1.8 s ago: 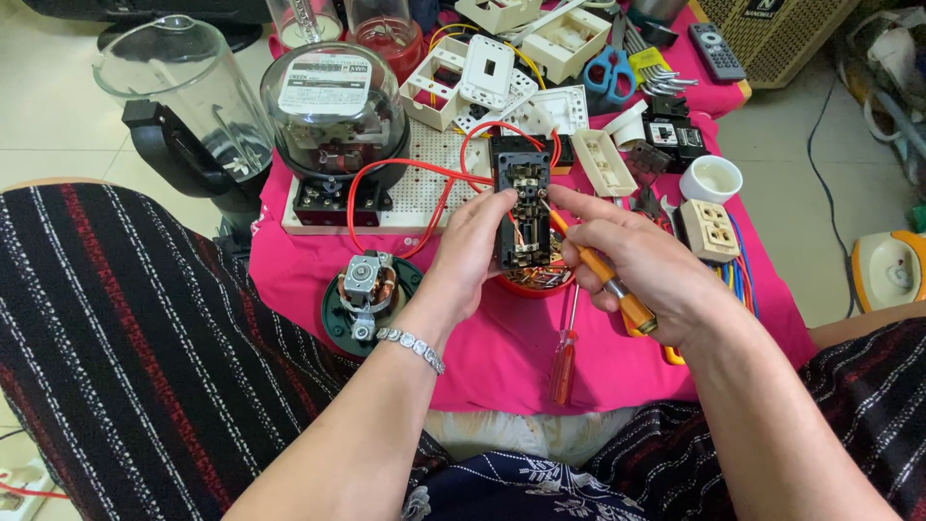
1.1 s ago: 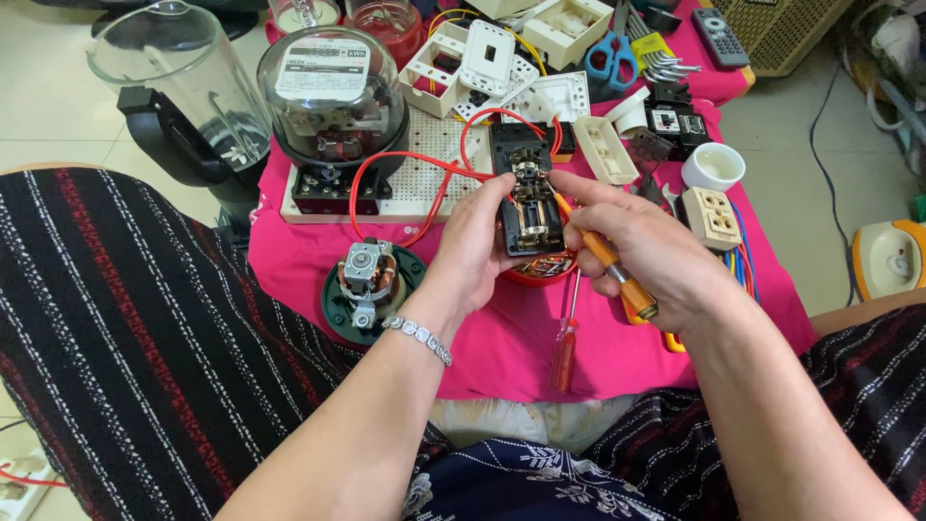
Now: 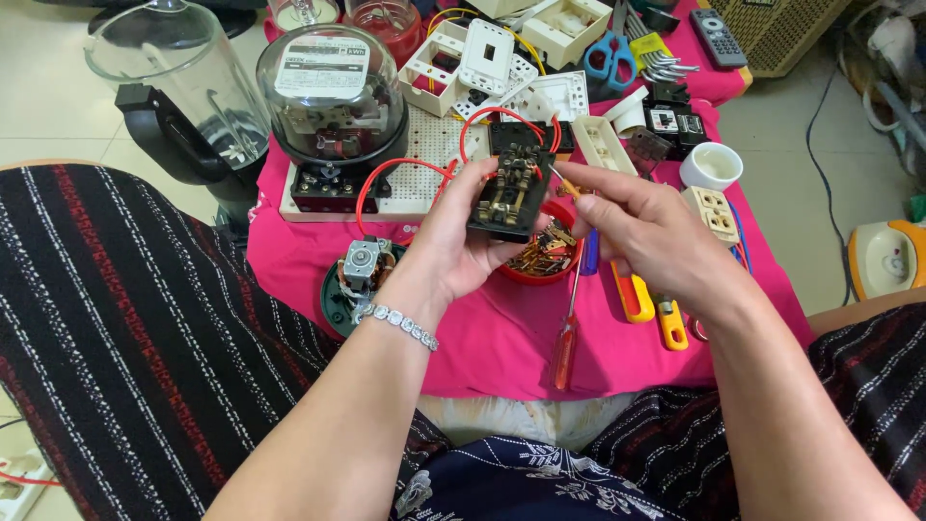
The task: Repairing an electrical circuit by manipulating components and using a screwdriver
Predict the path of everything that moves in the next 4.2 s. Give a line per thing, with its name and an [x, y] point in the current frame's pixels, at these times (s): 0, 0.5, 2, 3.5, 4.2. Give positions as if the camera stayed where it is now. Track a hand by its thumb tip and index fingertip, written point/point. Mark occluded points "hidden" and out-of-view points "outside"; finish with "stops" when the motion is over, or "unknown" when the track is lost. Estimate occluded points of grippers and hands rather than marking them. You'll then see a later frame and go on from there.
black switch base with brass contacts: [511, 192] [512, 195] [517, 205] [509, 192] [529, 181]
small orange screwdriver: [573, 191] [565, 193] hidden [568, 195] [605, 203]
left hand: [486, 161]/[522, 173] [490, 163]/[519, 175] [502, 175]/[540, 187] [498, 154]/[510, 172] [534, 169]/[516, 223]
right hand: [587, 206]/[560, 174] [580, 210]/[557, 183] [587, 209]/[555, 170] [579, 206]/[563, 169] [562, 202]/[566, 194]

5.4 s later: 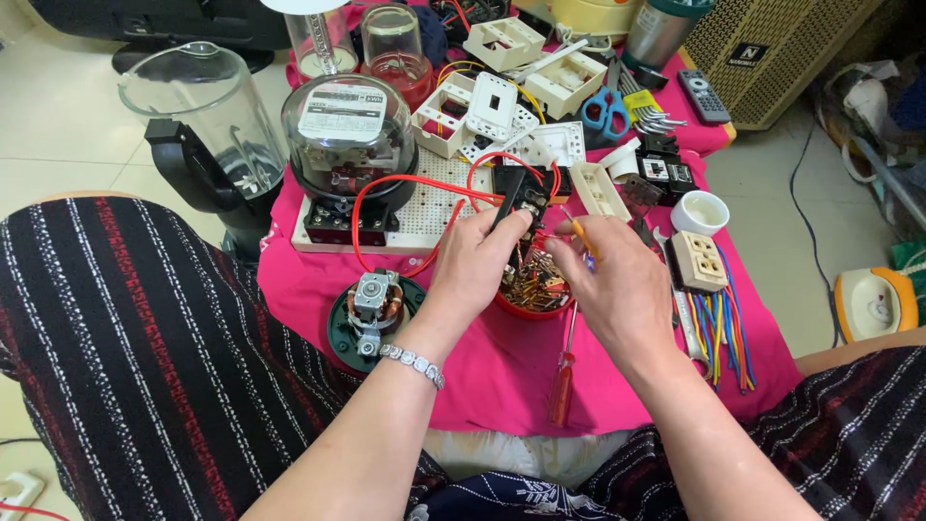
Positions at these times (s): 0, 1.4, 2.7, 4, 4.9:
small orange screwdriver: [583, 237] [581, 303] [602, 245] [584, 248] [594, 292]
left hand: [526, 214]/[510, 259] [532, 205]/[514, 251] [523, 211]/[512, 254] [519, 208]/[516, 253] [511, 204]/[523, 223]
right hand: [551, 245]/[558, 231] [574, 221]/[570, 223] [559, 236]/[564, 260] [557, 243]/[561, 238] [565, 222]/[560, 256]

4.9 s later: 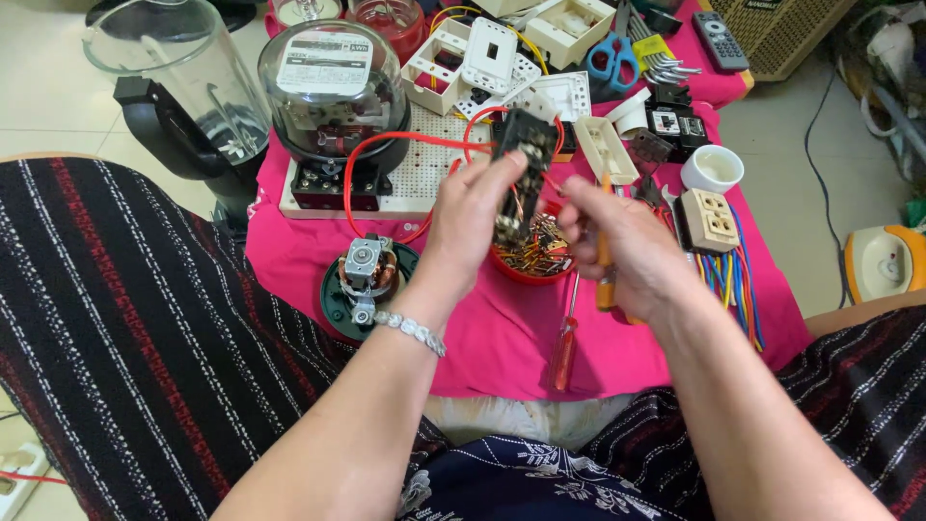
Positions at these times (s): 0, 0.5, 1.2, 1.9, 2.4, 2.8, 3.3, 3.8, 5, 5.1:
black switch base with brass contacts: [522, 171] [471, 157] [497, 168] [534, 183] [553, 164] [596, 152] [568, 159] [506, 170] [480, 173] [476, 167]
small orange screwdriver: [605, 249] [638, 214] [602, 314] stops
long red-handled screwdriver: [567, 333] [567, 333] [567, 333] [567, 333] [567, 333] [567, 333] [567, 333] [567, 333] [637, 305] [620, 290]
red cord with white plug: [349, 171] [349, 171] [349, 171] [349, 171] [303, 192] [297, 185] [295, 193] stops
left hand: [513, 161]/[526, 183] [479, 154]/[488, 161] [484, 140]/[489, 140] [508, 146]/[528, 151] [436, 138]/[460, 122] [411, 118]/[409, 90] [552, 161]/[553, 167] [523, 174]/[516, 166] [503, 180]/[486, 169] [500, 179]/[485, 165]
right hand: [571, 182]/[564, 220] [627, 244]/[646, 199] [541, 225]/[548, 200] [507, 233]/[546, 198] [524, 218]/[548, 190] [573, 201]/[572, 192] [539, 215]/[571, 186] [597, 213]/[604, 210] [616, 296]/[621, 244] [611, 301]/[606, 245]

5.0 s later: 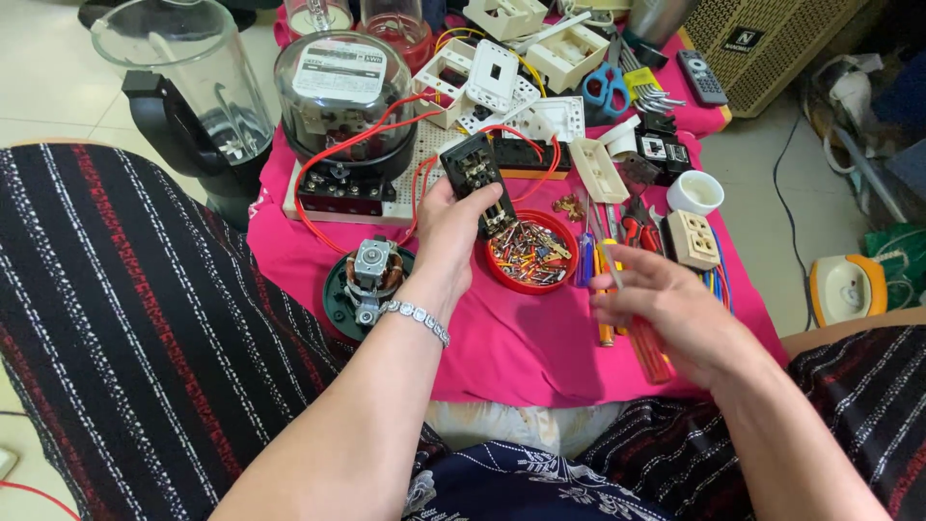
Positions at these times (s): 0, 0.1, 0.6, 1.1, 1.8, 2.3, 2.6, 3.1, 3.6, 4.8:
black switch base with brass contacts: [477, 179] [474, 174] [453, 161] [452, 165] [450, 162] stops
long red-handled screwdriver: [628, 304] [613, 288] [590, 288] [591, 278] [592, 281] [590, 282] [584, 287] [572, 277] stops
left hand: [500, 187]/[483, 176] [497, 186]/[482, 173] [475, 187]/[460, 165] [473, 190]/[461, 167] [474, 188]/[461, 165] [470, 187]/[460, 165] [469, 185]/[456, 159] stops
right hand: [605, 299]/[609, 251] [600, 303]/[595, 251] [580, 318]/[564, 258] [589, 306]/[565, 260] [589, 309]/[562, 261] [590, 309]/[566, 264] [577, 302]/[560, 261] [564, 289]/[560, 267] [576, 277]/[564, 299] [580, 269]/[561, 304]

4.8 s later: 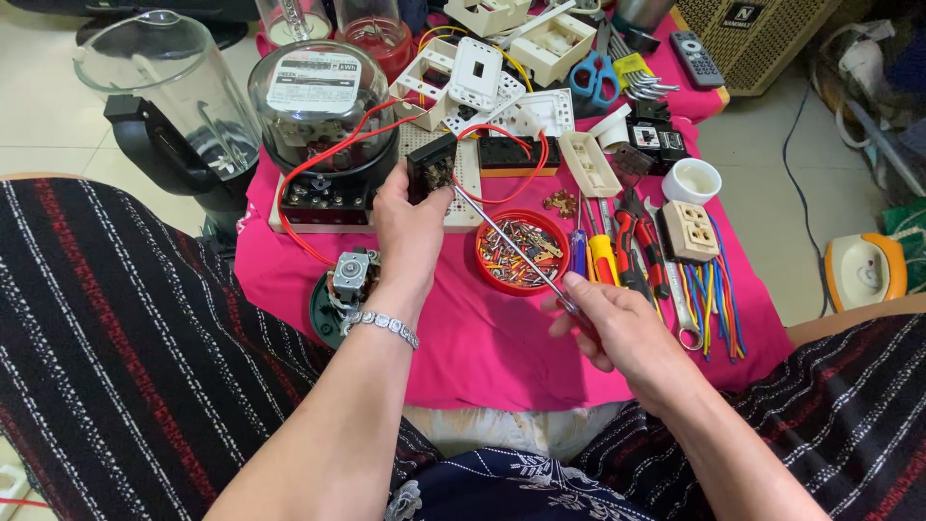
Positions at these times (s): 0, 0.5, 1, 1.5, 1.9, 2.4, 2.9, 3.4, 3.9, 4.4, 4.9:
black switch base with brass contacts: [431, 166] [430, 165] [432, 166] [432, 165] [431, 166] [433, 165] [434, 165] [439, 164] [429, 166] [521, 196] [628, 167]
long red-handled screwdriver: [558, 294] [558, 287] [560, 292] [560, 295] [552, 286] [553, 286] [552, 288] [554, 288] [576, 279] [599, 232] [674, 203]
left hand: [449, 193]/[434, 166] [448, 192]/[435, 166] [450, 192]/[439, 167] [452, 189]/[439, 163] [452, 191]/[441, 164] [452, 192]/[442, 165] [452, 191]/[443, 163] [455, 190]/[443, 160] [448, 164]/[430, 145] [514, 185]/[507, 196] [464, 184]/[419, 160]
right hand: [571, 275]/[554, 311] [569, 279]/[552, 304] [571, 277]/[550, 287] [569, 280]/[543, 285] [557, 292]/[547, 287] [556, 292]/[546, 285] [550, 296]/[545, 278] [563, 290]/[546, 277] [571, 283]/[556, 291] [556, 222]/[562, 221] [650, 186]/[659, 189]

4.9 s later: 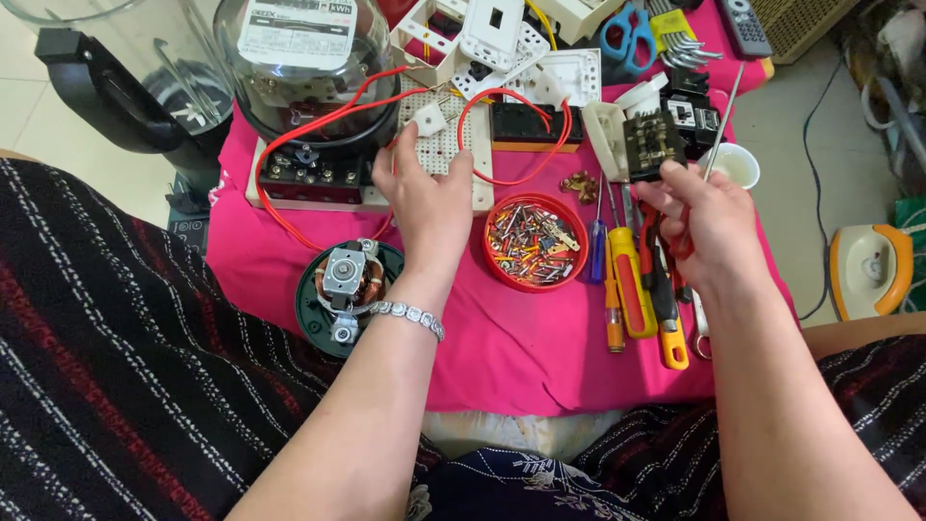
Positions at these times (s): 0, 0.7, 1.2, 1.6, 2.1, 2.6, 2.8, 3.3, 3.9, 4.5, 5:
long red-handled screwdriver: [700, 188] [678, 180] [646, 208] [632, 214] [625, 213] [620, 209] [622, 214] [642, 204] [599, 279] [588, 308] [588, 311]
red cord with white plug: [259, 181] [248, 179] [226, 188] [300, 238] [324, 231] [372, 227] [368, 228] [369, 237] [359, 226] stops
left hand: [466, 157]/[414, 126] [451, 152]/[407, 130] [433, 125]/[426, 122] [491, 148]/[487, 155] [527, 196]/[535, 156] [531, 192]/[537, 191] [537, 207]/[533, 213] [536, 198]/[547, 181] [482, 185]/[469, 179] [490, 185]/[483, 172] [489, 189]/[489, 168]
right hand: [675, 168]/[684, 172] [653, 176]/[657, 165] [613, 199]/[613, 187] [586, 193]/[602, 150] [584, 191]/[588, 207] [581, 199]/[584, 211] [580, 206]/[583, 217] [600, 199]/[599, 193] [591, 293]/[585, 228] [591, 323]/[581, 286] [617, 303]/[559, 281]

